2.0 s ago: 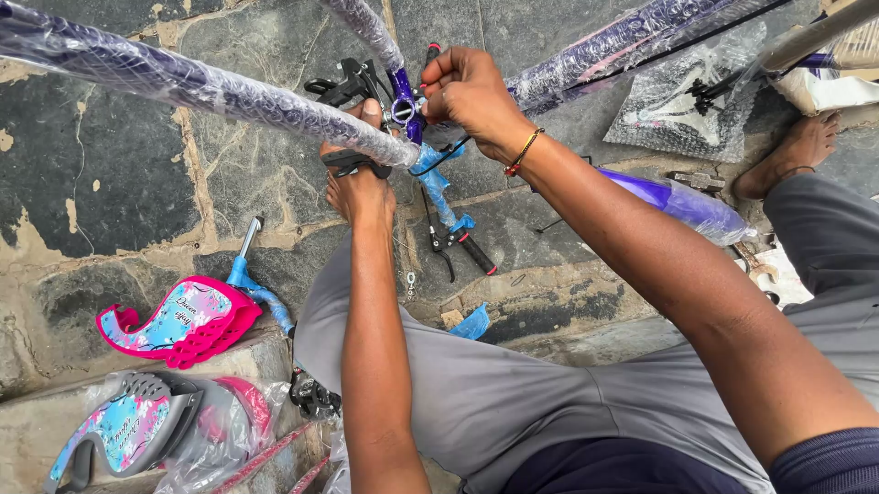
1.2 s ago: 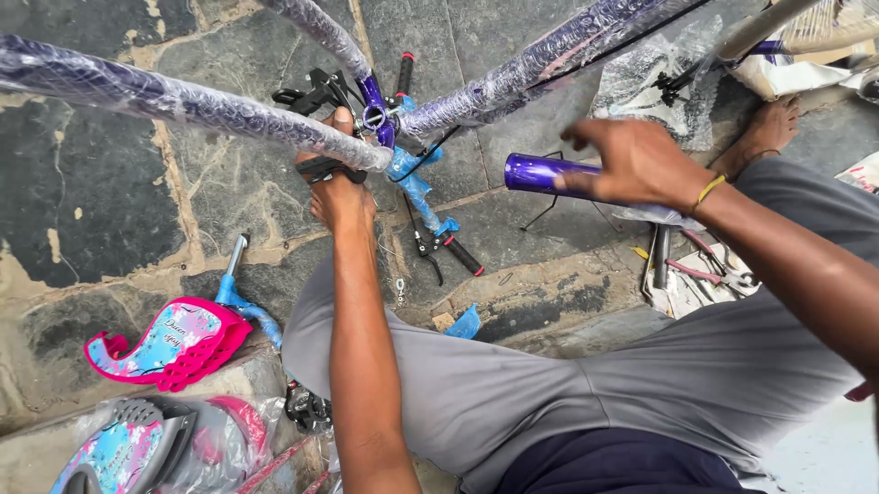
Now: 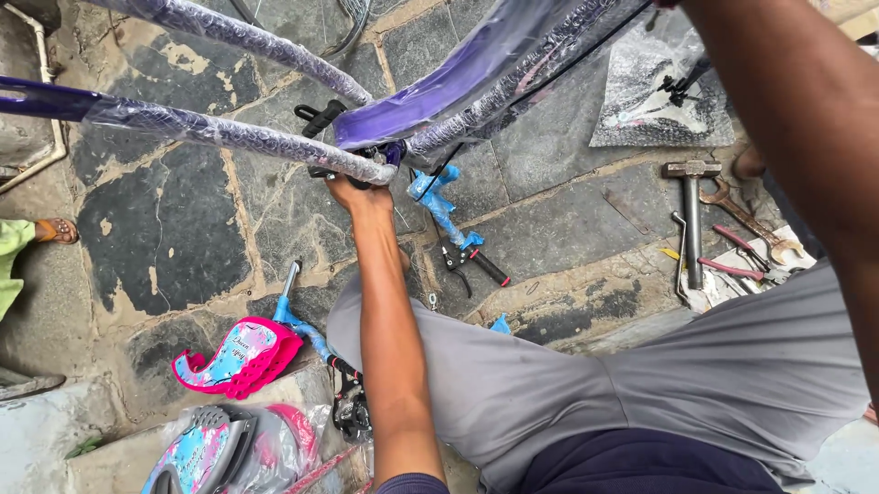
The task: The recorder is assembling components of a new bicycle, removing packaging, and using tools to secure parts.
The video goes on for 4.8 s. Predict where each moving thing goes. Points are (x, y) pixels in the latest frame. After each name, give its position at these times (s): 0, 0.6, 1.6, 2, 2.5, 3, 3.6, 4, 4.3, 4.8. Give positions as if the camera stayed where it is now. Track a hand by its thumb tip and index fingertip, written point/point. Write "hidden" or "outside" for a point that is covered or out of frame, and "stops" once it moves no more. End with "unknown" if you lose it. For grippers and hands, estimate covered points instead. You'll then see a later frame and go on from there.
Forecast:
purple mudguard in plastic wrap: (460, 66) (429, 89) (411, 83) (416, 75) (420, 66) (418, 68) (418, 80) (418, 73) stops
black brake caliper: (324, 126) (327, 120) (324, 112) (335, 106) stops
left hand: (336, 153)/(341, 145) (302, 174)/(323, 141) (301, 179)/(333, 146) (323, 110)/(311, 89) (337, 106)/(305, 83) stops
right hand: (375, 161)/(365, 140) (379, 178)/(328, 165) (353, 89)/(318, 21) unknown

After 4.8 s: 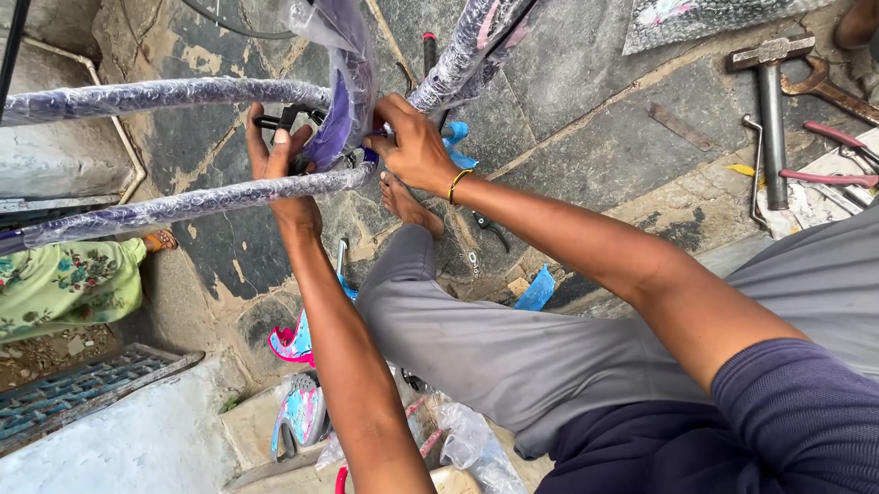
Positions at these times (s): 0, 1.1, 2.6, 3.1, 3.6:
purple mudguard in plastic wrap: (349, 66) (348, 71) (268, 0) (273, 0) outside

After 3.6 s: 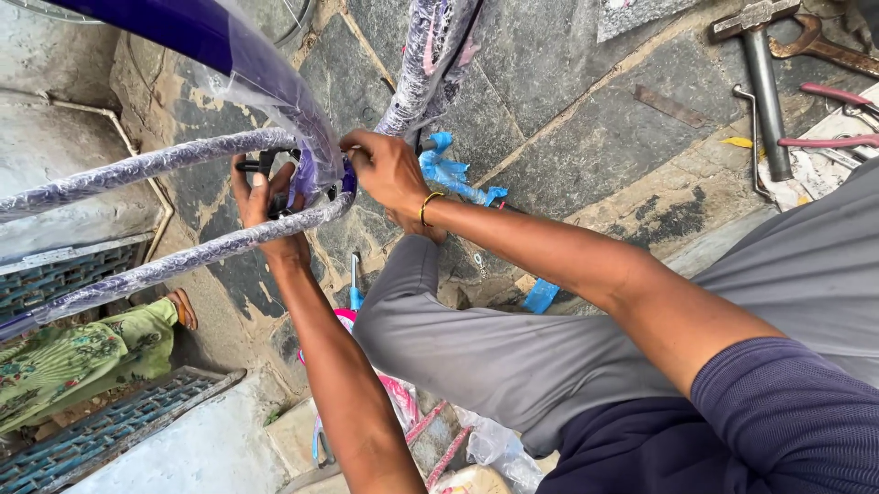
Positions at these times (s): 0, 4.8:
right hand: (358, 158)/(352, 151) outside

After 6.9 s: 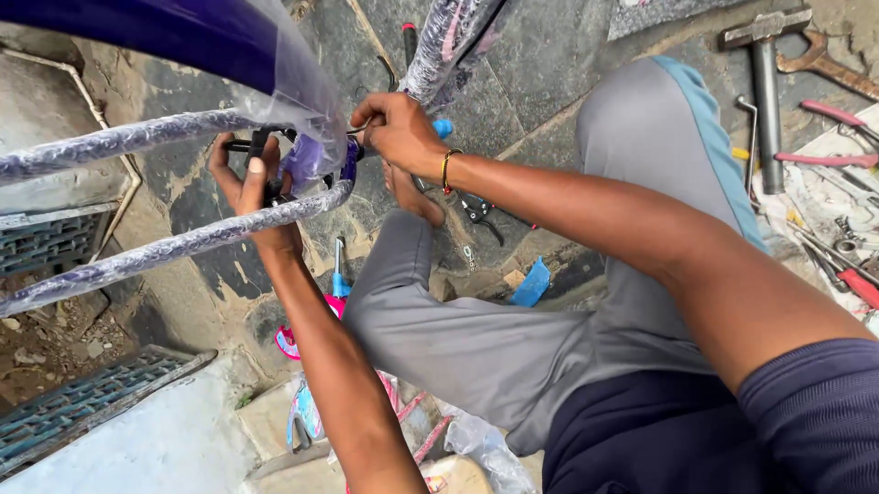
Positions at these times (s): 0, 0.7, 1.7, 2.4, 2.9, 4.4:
purple mudguard in plastic wrap: (227, 44) (187, 100) (189, 115) (194, 103) (204, 105) (199, 117)
black brake caliper: (261, 151) (270, 197) stops
left hand: (262, 159)/(228, 138) (255, 170)/(211, 152) (240, 172)/(224, 156) (248, 167)/(206, 151) (255, 163)/(213, 143) (250, 172)/(205, 149)
right hand: (363, 139)/(355, 127) (366, 115)/(348, 92) (365, 159)/(363, 153) (355, 137)/(348, 149) (354, 144)/(351, 136) (354, 154)/(342, 141)

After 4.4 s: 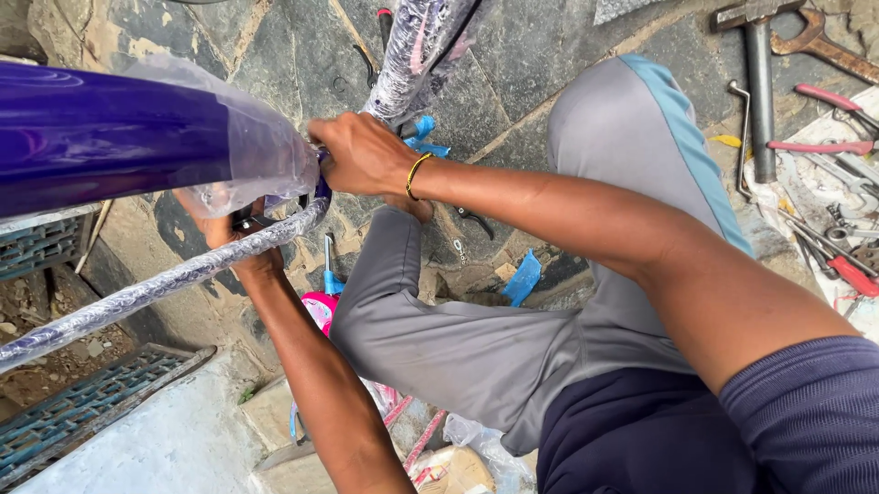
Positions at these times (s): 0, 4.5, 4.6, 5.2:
purple mudguard in plastic wrap: (158, 134) hidden hidden (288, 59)
black brake caliper: (247, 217) hidden hidden (193, 138)
small silver wrench: hidden outside outside (410, 125)
left hand: (219, 191)/(170, 166) (416, 93)/(382, 59) (389, 83)/(352, 49) (207, 156)/(147, 128)
right hand: (329, 162)/(315, 150) outside outside (424, 139)/(422, 132)

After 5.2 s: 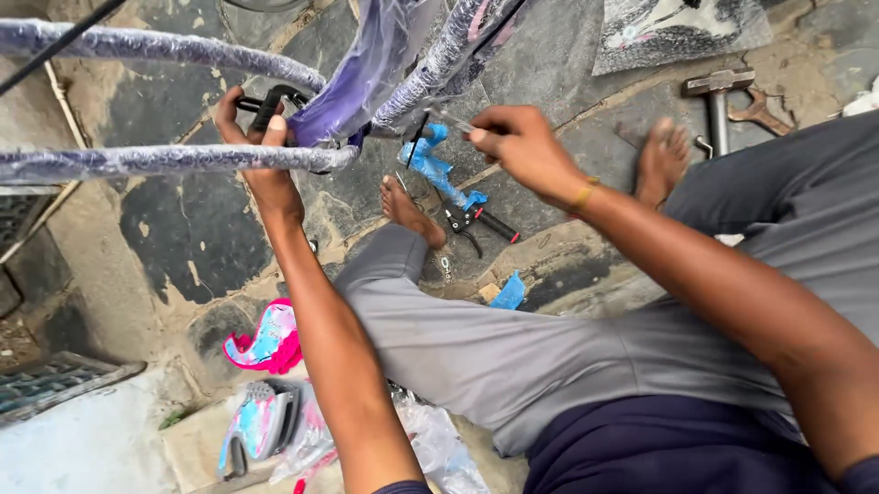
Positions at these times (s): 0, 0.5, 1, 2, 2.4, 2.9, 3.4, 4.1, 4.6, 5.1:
purple mudguard in plastic wrap: (368, 62) (235, 25) (206, 51) (230, 30) (230, 33) (248, 27) (241, 32) (260, 35) (257, 53) (259, 23)
black brake caliper: (272, 107) (259, 126) (268, 152) (265, 131) (260, 127) (254, 121) (252, 122) (253, 123) (259, 134) (256, 115)
small silver wrench: (460, 125) (376, 133) (373, 113) (370, 141) (374, 140) (371, 138) (367, 138) (373, 134) (340, 154) (370, 134)
left hand: (281, 122)/(234, 91) (271, 132)/(225, 106) (267, 129)/(216, 101) (265, 129)/(221, 101) (262, 129)/(219, 102) (262, 127)/(218, 103) (264, 128)/(219, 102) (263, 130)/(216, 104) (269, 127)/(225, 97) (266, 124)/(218, 99)
right hand: (471, 135)/(467, 134) (387, 132)/(380, 139) (382, 131)/(368, 140) (376, 154)/(370, 157) (382, 146)/(372, 154) (384, 146)/(373, 146) (385, 145)/(376, 151) (385, 141)/(374, 147) (338, 157)/(331, 163) (385, 145)/(378, 151)

